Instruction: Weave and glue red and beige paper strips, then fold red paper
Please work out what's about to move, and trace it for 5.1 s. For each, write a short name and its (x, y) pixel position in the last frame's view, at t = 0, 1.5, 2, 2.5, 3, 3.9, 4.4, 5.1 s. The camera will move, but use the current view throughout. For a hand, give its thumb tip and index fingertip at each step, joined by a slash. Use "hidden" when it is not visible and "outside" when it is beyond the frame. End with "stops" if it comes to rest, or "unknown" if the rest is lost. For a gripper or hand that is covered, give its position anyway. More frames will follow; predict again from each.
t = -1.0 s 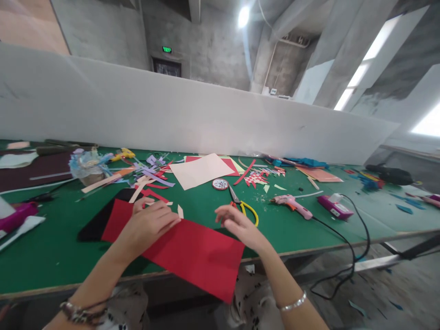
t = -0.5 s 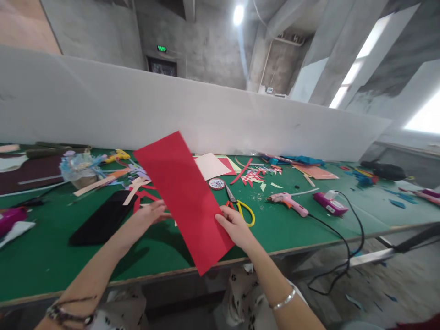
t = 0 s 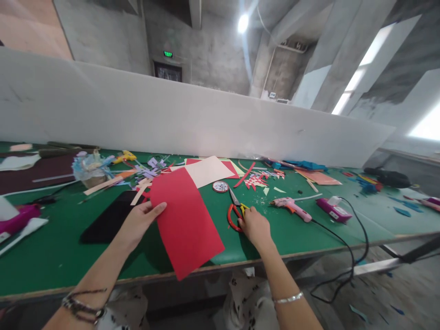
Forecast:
red paper sheet: (184, 220) (186, 274) (189, 238) (200, 230) (199, 240) (201, 224) (198, 225) (197, 225)
scissors with red and yellow handles: (237, 208) (238, 183) stops
left hand: (168, 203)/(169, 205) (202, 247)/(186, 252) (181, 238)/(187, 220) (159, 247)/(185, 233) (176, 270)/(179, 258) (180, 241)/(176, 247) (203, 258)/(207, 238) (208, 281)/(215, 243)
right hand: (242, 218)/(245, 215) (211, 251)/(210, 241) (226, 218)/(221, 219) (241, 231)/(230, 234) (237, 255)/(232, 231) (230, 240)/(233, 246) (222, 236)/(222, 235) (227, 228)/(227, 234)

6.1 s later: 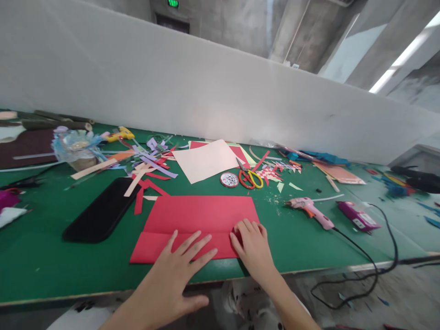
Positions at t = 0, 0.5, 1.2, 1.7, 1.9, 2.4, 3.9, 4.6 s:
left hand: (206, 302)/(218, 252) (173, 308)/(189, 256) (151, 301)/(159, 260) (207, 286)/(210, 244) (197, 301)/(202, 252) (188, 322)/(197, 256) outside/(141, 268) (129, 326)/(142, 269)
right hand: (235, 232)/(235, 236) (234, 233)/(235, 236) (234, 233)/(234, 235) (233, 233)/(234, 234) (234, 233)/(234, 233) (234, 233)/(236, 233) (249, 284)/(244, 251) (171, 265)/(182, 246)

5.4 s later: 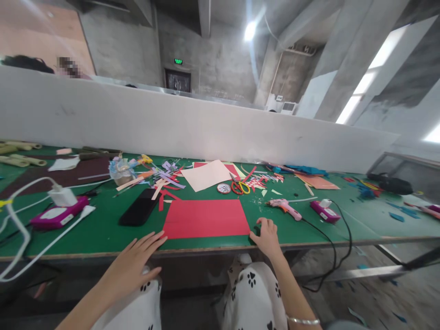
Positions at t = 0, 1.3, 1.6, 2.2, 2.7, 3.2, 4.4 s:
left hand: (159, 265)/(166, 240) (219, 228)/(218, 229) (217, 222)/(215, 224) (207, 243)/(210, 224) (174, 249)/(179, 223) (184, 232)/(186, 226) (184, 217)/(178, 225)
right hand: (254, 231)/(256, 225) (223, 227)/(223, 230) (227, 221)/(226, 227) (210, 239)/(209, 221) (236, 244)/(236, 225) (211, 232)/(208, 223) (235, 219)/(236, 224)

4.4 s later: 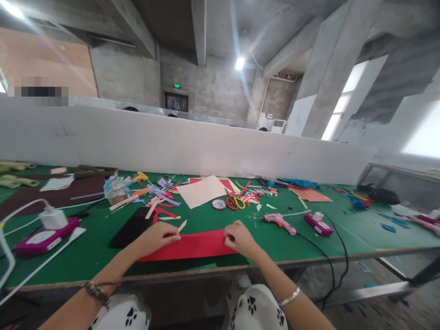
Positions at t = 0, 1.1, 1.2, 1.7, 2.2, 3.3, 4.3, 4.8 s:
red paper sheet: (196, 246) (197, 244) (198, 242) (204, 234) (207, 235) (195, 236) (211, 226) (206, 236)
left hand: (179, 236)/(172, 245) (186, 236)/(184, 242) (177, 235)/(174, 242) (149, 225)/(144, 232) (199, 241)/(195, 246) (192, 254)/(199, 247) (185, 234)/(189, 235) (185, 259)/(190, 260)
right hand: (230, 237)/(231, 242) (213, 236)/(220, 243) (218, 234)/(225, 241) (228, 229)/(232, 235) (222, 241)/(223, 244) (232, 242)/(226, 236) (237, 226)/(235, 229) (229, 256)/(221, 254)

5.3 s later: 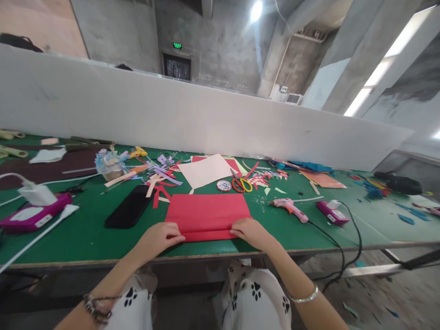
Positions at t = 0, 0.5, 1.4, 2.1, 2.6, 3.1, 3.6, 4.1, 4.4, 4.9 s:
left hand: (186, 235)/(178, 245) (195, 238)/(191, 245) (193, 231)/(186, 237) (185, 235)/(178, 242) (174, 232)/(162, 245) (173, 232)/(160, 245) (172, 231)/(161, 244) (193, 256)/(196, 239) (191, 268)/(193, 238) (177, 270)/(178, 239)
right hand: (231, 230)/(235, 237) (218, 238)/(218, 241) (221, 231)/(225, 234) (198, 234)/(200, 236) (197, 233)/(202, 237) stops

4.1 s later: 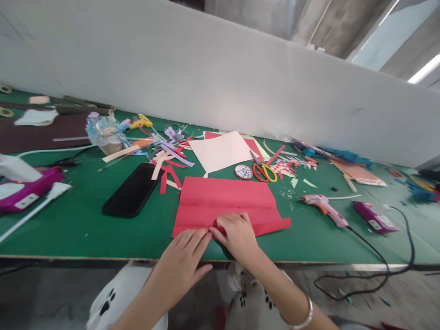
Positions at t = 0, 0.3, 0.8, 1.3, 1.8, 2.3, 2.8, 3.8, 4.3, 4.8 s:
red paper sheet: (227, 206) (227, 206) (228, 207) (228, 207) (228, 209) (228, 208) (228, 208) (215, 214) stops
left hand: (208, 259)/(212, 236) (206, 271)/(208, 236) (189, 275)/(191, 237) (207, 278)/(209, 239) (172, 271)/(179, 240) (209, 269)/(209, 239) (206, 266)/(209, 240) (225, 267)/(227, 244) (224, 266)/(226, 242) (227, 270)/(228, 242)
right hand: (212, 227)/(220, 230) (212, 227)/(221, 231) (211, 228)/(220, 231) (212, 228)/(220, 231) (212, 228)/(220, 231) (211, 229)/(219, 230) (222, 228)/(231, 232) (250, 230)/(254, 236) (249, 227)/(253, 233) (253, 230)/(259, 235)

